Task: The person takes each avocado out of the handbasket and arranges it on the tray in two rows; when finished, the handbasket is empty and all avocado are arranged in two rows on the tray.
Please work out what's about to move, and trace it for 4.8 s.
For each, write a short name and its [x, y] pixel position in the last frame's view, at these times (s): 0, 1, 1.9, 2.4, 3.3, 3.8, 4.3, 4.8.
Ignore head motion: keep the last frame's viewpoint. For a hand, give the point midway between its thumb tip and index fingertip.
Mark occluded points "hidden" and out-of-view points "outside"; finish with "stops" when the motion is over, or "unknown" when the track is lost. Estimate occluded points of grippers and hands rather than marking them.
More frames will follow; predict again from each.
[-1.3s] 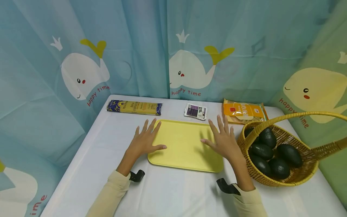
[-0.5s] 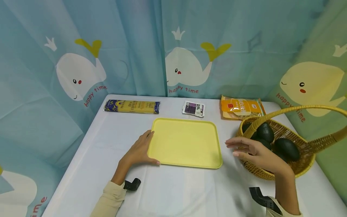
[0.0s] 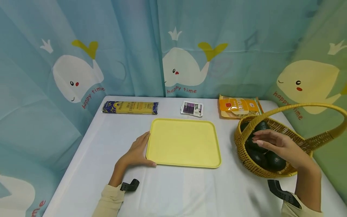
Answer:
dark green avocado: [261, 128] [261, 128] [261, 129] [262, 129] [266, 129] [271, 129] [271, 132] [267, 140]
right hand: [264, 139] [273, 124] [269, 126] [270, 125] [276, 126] [281, 118] [281, 125] [275, 131]

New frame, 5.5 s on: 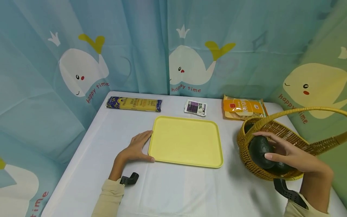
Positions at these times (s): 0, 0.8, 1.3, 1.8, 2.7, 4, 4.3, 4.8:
dark green avocado: [262, 152] [235, 141] [217, 132] [200, 131] [178, 127] [162, 124] [161, 124] [159, 125]
right hand: [266, 143] [242, 137] [224, 129] [207, 127] [184, 123] [169, 120] stops

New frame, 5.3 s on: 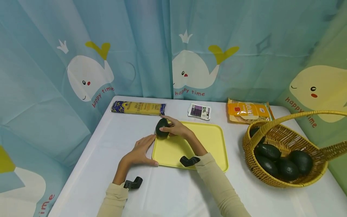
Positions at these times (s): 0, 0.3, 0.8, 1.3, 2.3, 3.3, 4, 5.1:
right hand: [168, 122] [168, 123] [169, 122] [169, 123] [169, 122] [173, 120] [188, 115] [238, 143]

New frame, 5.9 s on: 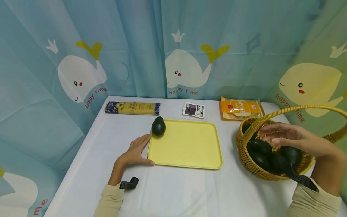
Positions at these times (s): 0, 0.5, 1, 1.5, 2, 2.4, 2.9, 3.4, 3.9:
right hand: [275, 135] [272, 132] [269, 139] [266, 142] [266, 143] [265, 143] [268, 142] stops

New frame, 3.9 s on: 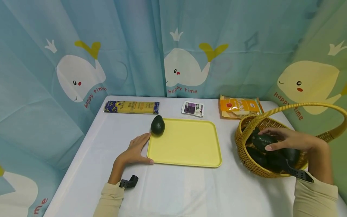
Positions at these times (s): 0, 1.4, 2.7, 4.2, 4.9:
dark green avocado: [265, 143] [243, 149] [210, 132] [187, 126] [186, 125]
right hand: [269, 140] [248, 146] [214, 124] [192, 121] [191, 119]

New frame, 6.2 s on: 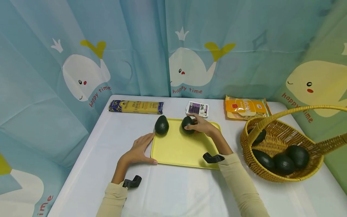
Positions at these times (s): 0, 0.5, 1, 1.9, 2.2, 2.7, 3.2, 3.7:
right hand: [193, 121] [195, 121] [195, 122] [196, 122] [198, 122] [203, 119] [206, 118] [209, 123]

